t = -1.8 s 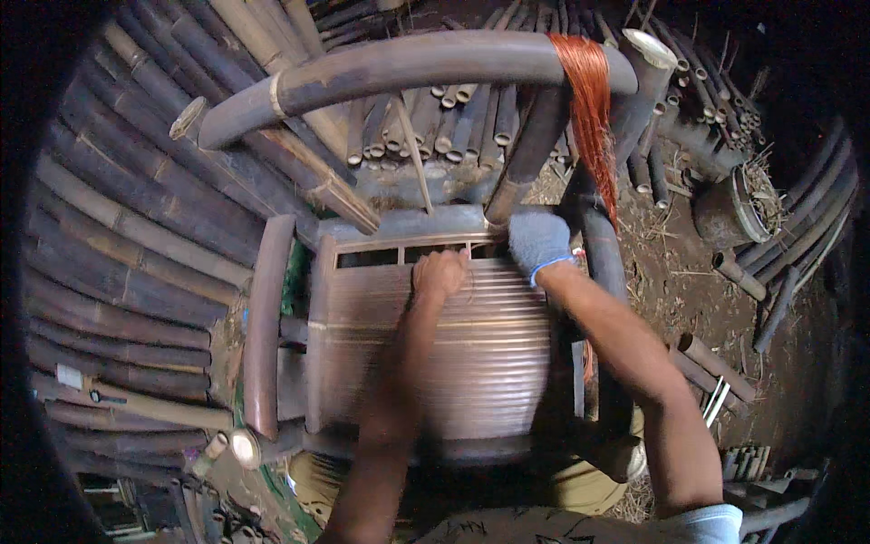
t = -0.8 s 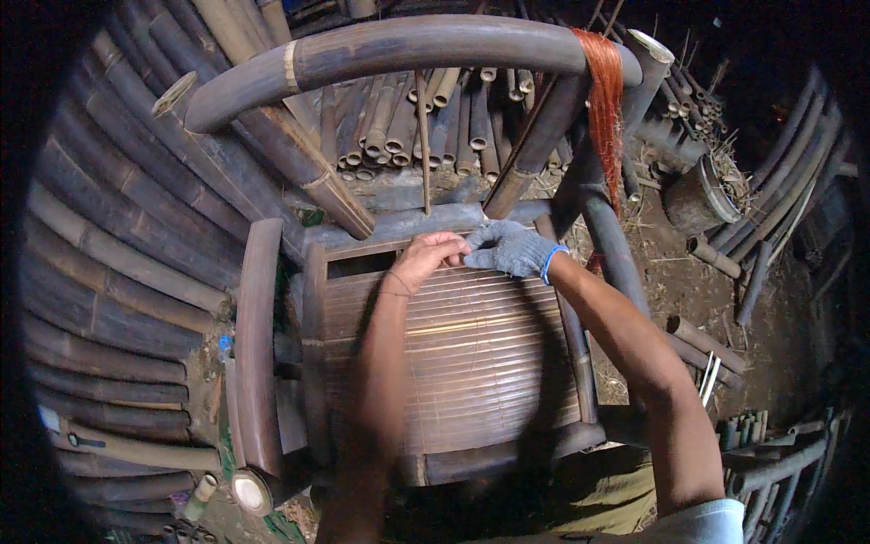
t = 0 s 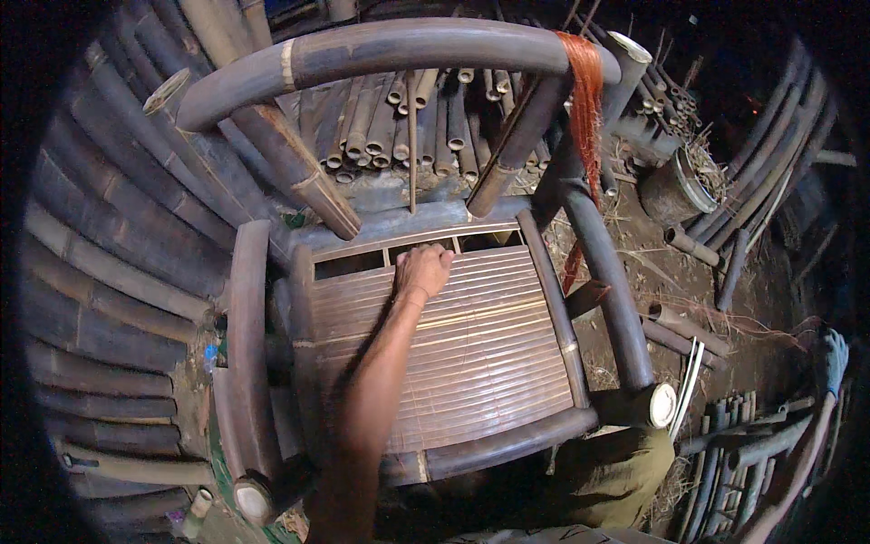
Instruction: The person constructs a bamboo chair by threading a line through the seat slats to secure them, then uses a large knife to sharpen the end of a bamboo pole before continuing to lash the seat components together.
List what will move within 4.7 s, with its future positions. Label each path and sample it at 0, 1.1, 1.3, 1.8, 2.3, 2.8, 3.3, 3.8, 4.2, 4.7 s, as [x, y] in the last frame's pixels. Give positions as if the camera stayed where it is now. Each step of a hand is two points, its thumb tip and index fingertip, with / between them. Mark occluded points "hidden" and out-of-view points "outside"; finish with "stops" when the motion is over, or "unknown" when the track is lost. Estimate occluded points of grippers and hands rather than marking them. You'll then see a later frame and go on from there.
thin orange lashing line: [707, 313] [494, 238] [478, 272] [487, 271] [400, 350] [481, 465] [449, 228] [378, 256] [392, 237] [401, 255]
left hand: [454, 254]/[447, 257] [455, 257]/[451, 263] [456, 259]/[451, 266] [455, 261]/[452, 261] [401, 421]/[382, 419] [495, 501]/[488, 495] [362, 236]/[360, 238] [361, 268]/[358, 275] [377, 273]/[376, 275] [392, 267]/[391, 272]
right hand: [832, 350]/[833, 340] [501, 193]/[506, 213] [502, 283]/[514, 286] [519, 279]/[527, 291] [734, 254]/[734, 237] [431, 387]/[435, 395] [534, 171]/[539, 166] [462, 253]/[466, 253] [393, 253]/[399, 257] [407, 264]/[410, 262]

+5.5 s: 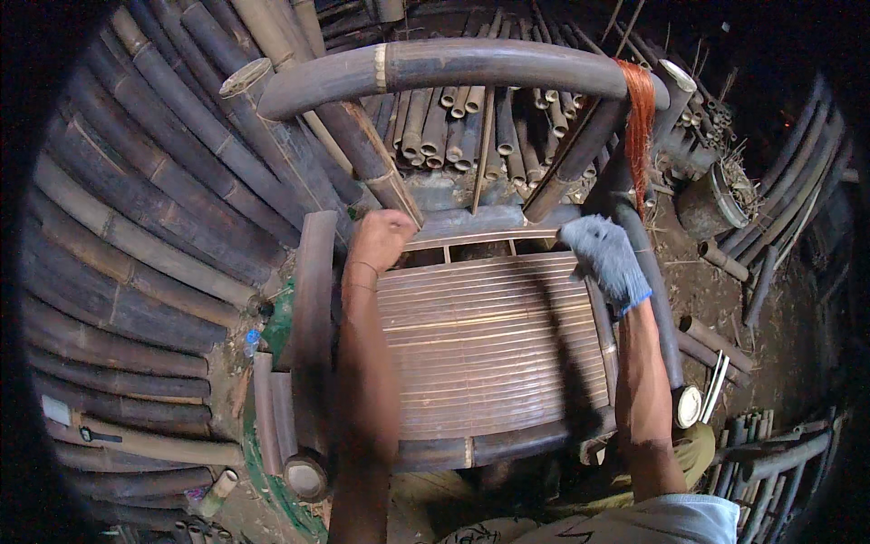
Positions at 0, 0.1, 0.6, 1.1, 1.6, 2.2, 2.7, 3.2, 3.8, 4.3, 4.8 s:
thin orange lashing line: [483, 234] [476, 239] [446, 284] [466, 266] [446, 295] [442, 296] [443, 267] [627, 260] [453, 266] [463, 274] [459, 239]
left hand: [419, 236]/[416, 235] [406, 248]/[402, 247] [428, 271]/[426, 272] [433, 256]/[433, 261] [421, 256]/[425, 260] [421, 261]/[426, 264] [416, 252]/[427, 257] [420, 244]/[425, 250] [441, 269]/[439, 261] [448, 269]/[446, 265] [435, 263]/[434, 262]
right hand: [558, 231]/[556, 239] [548, 218]/[550, 218] [441, 263]/[446, 263] [518, 227]/[507, 220] [476, 270]/[490, 267] [442, 277]/[444, 258] [458, 255]/[465, 254] [829, 346]/[833, 315] [607, 315]/[615, 283] [473, 277]/[477, 276] [486, 201]/[473, 215]

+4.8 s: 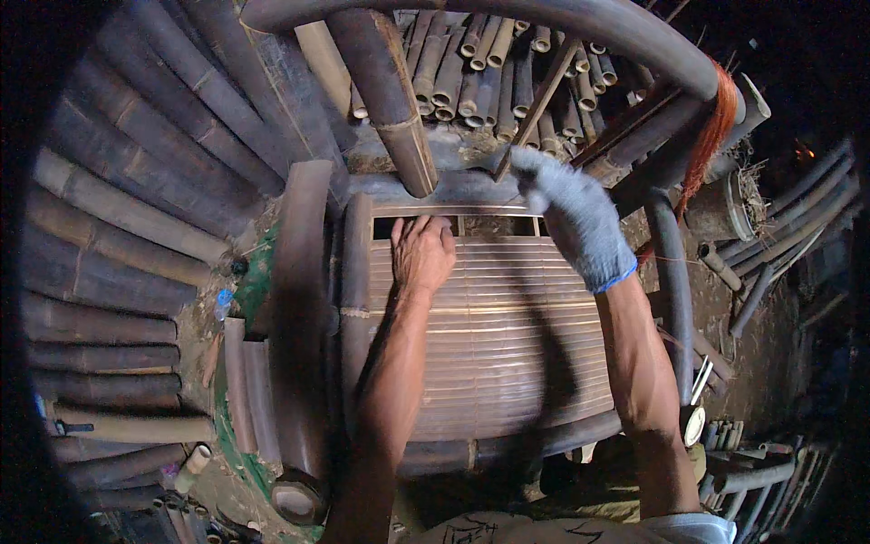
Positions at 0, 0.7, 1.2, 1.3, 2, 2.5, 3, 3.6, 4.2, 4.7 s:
thin orange lashing line: [483, 207] [488, 258] [506, 233] [505, 234] [665, 251] [525, 198] [664, 254] [448, 254] [455, 229] [457, 227]
thin bamboo slat: [483, 212] [483, 212] [483, 212] [483, 212] [491, 229] [484, 228] [482, 236] stops
left hand: [449, 230]/[447, 228] [453, 237]/[451, 240] [455, 229]/[449, 209] [460, 233]/[448, 210] [459, 221]/[440, 219] [443, 230]/[435, 219] [402, 218]/[402, 217] [454, 225]/[450, 225] [443, 220]/[445, 226] [442, 210]/[437, 216]
right hand: [542, 174]/[519, 187] [500, 276]/[505, 282] [548, 235]/[549, 234] [545, 227]/[547, 221] [535, 219]/[535, 227] [628, 181]/[623, 199] [554, 185]/[560, 187] [463, 233]/[465, 237] [472, 230]/[472, 216] [487, 225]/[486, 236]

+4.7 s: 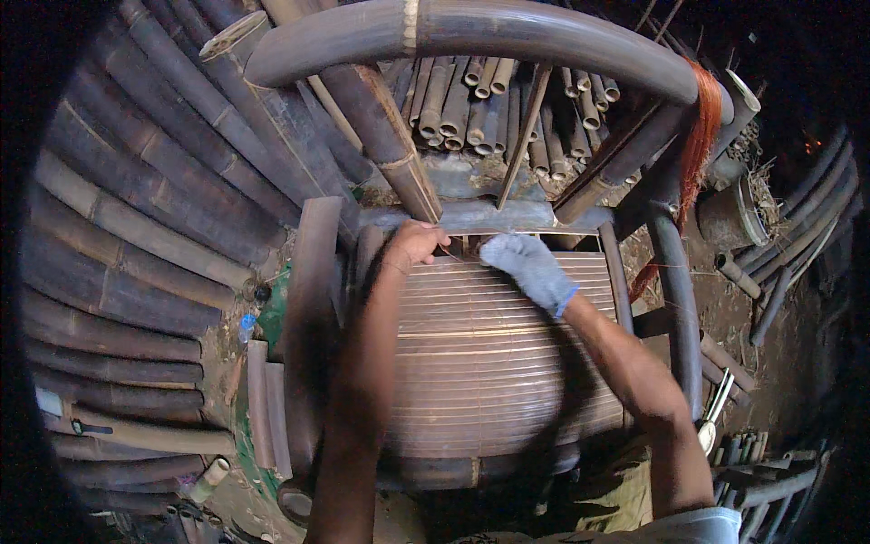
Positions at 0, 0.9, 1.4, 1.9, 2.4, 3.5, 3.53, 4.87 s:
thin orange lashing line: [462, 254] [669, 264] [472, 257] [473, 234] [470, 273] [644, 221] [646, 213] [534, 245]
left hand: [447, 238]/[444, 244] [458, 250]/[449, 262] [454, 253]/[449, 259] [455, 254]/[452, 255] [459, 255]/[456, 259] [622, 233]/[610, 229] [594, 216]/[583, 214] [535, 228]/[536, 239]
right hand: [486, 252]/[487, 262] [795, 335]/[800, 310] [484, 271]/[493, 267] [500, 208]/[488, 215] [479, 285]/[486, 287] [687, 249]/[678, 235] [694, 229]/[685, 229] [541, 255]/[544, 241]

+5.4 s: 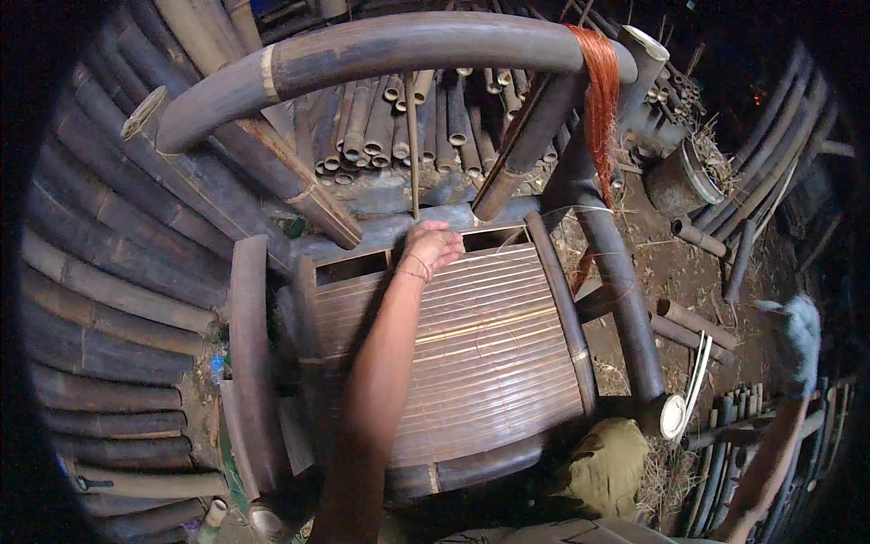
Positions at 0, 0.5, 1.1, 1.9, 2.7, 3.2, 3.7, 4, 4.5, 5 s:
thin orange lashing line: [571, 209] [716, 357] [537, 364] [469, 274] [472, 351] [472, 243] [562, 136] [475, 234] [593, 295] [457, 245]
thin bamboo slat: [394, 245] [394, 245] [394, 245] [394, 245] [444, 243] [434, 257] [444, 251] stops
left hand: [452, 234]/[445, 226] [539, 312]/[543, 303] [617, 538]/[610, 532] [458, 256]/[449, 264] [441, 256]/[419, 242] [435, 253]/[425, 256] [458, 202]/[459, 198] [424, 243]/[420, 249] [443, 249]/[437, 253] [447, 229]/[448, 241]

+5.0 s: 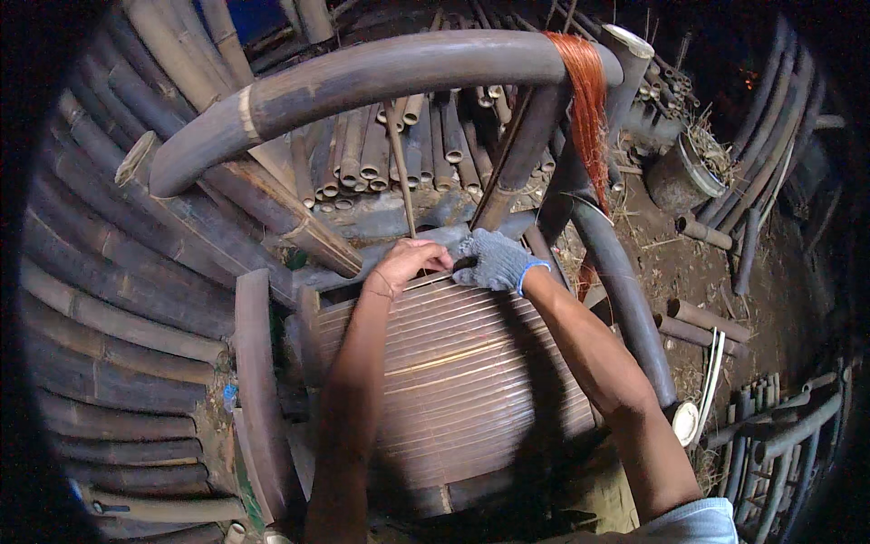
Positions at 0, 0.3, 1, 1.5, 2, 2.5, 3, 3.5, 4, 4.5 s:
thin orange lashing line: [453, 268] [471, 261] [608, 292] [482, 275] [476, 258] [481, 289] [477, 327] [519, 333] [437, 336] [617, 327]
left hand: [441, 252]/[444, 264] [437, 243]/[443, 254] [451, 270]/[444, 276] [453, 270]/[446, 271] [467, 266]/[462, 270] [455, 271]/[449, 277] [406, 329]/[429, 304] [463, 345]/[467, 330] [436, 372]/[434, 338] [448, 366]/[451, 353]
right hand: [454, 271]/[464, 260] [499, 254]/[500, 263] [755, 274]/[749, 248] [491, 289]/[494, 280] [495, 218]/[494, 221] [495, 287]/[513, 292] [770, 236]/[763, 231] [730, 292]/[735, 264] [484, 410]/[448, 337] [823, 265]/[825, 244]

